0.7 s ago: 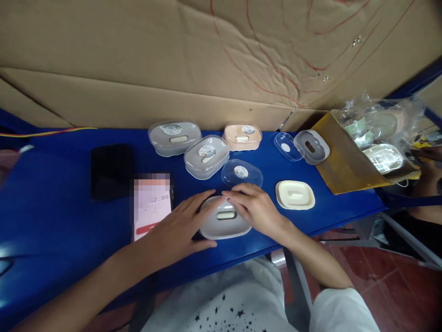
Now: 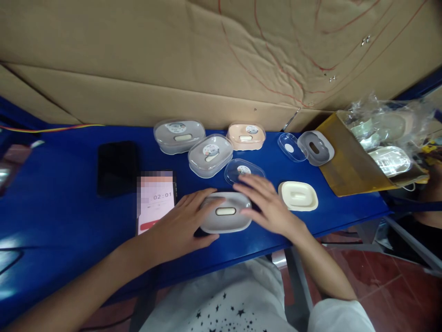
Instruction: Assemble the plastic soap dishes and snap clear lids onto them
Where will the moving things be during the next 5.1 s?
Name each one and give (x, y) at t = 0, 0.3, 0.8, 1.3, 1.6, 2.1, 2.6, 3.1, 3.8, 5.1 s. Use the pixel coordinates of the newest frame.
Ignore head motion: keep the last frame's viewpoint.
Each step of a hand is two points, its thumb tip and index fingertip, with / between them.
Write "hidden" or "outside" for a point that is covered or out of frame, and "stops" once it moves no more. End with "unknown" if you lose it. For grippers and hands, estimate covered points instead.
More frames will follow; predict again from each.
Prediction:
cream soap dish base: (226, 212) (231, 207) (231, 203) hidden hidden hidden hidden hidden hidden hidden
grey slotted soap dish tray: (226, 213) (231, 208) (231, 204) (230, 204) (251, 169) (266, 159) stops
clear lid with sticker: (244, 172) (243, 173) (231, 199) (229, 200) (251, 166) (266, 156) stops
cream soap dish base: (298, 196) (298, 196) (298, 196) (298, 196) (298, 196) (271, 200) (249, 196) (242, 203) (238, 228) (234, 211)
grey slotted soap dish tray: (316, 148) (316, 148) (316, 148) (316, 148) (316, 148) (316, 148) (316, 148) (323, 145) (234, 211) (230, 212)
clear lid with sticker: (291, 147) (291, 147) (291, 147) (291, 147) (291, 147) (291, 147) (295, 155) (295, 158) (295, 158) (321, 164)
left hand: (213, 230)/(226, 202) (207, 224)/(221, 196) (211, 219)/(216, 185) (211, 218)/(220, 188) (212, 211)/(217, 182) (216, 219)/(225, 198) (214, 225)/(233, 209) (219, 230)/(231, 219) (218, 225)/(226, 210) (217, 227)/(224, 211)
right hand: (236, 213)/(230, 185) (252, 184)/(244, 169) (246, 217)/(237, 192) (240, 222)/(229, 200) (264, 183)/(262, 161) (278, 213)/(275, 194) (294, 169)/(290, 165) (321, 158)/(325, 150) (242, 237)/(238, 219) (331, 179)/(325, 169)

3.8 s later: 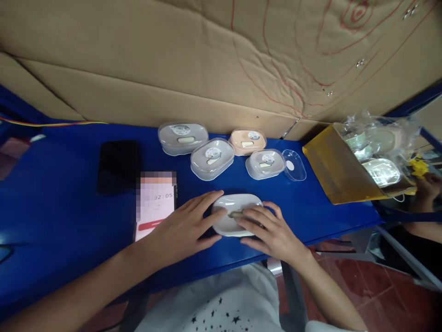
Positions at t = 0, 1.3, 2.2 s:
cream soap dish base: (236, 232) (233, 215) hidden
grey slotted soap dish tray: (237, 214) (233, 215) (229, 219)
clear lid with sticker: (294, 165) (318, 173) (230, 215)
left hand: (216, 229)/(225, 214) (216, 230)/(223, 215) (215, 234)/(227, 197)
right hand: (241, 241)/(237, 223) (328, 187)/(322, 177) (230, 241)/(223, 215)

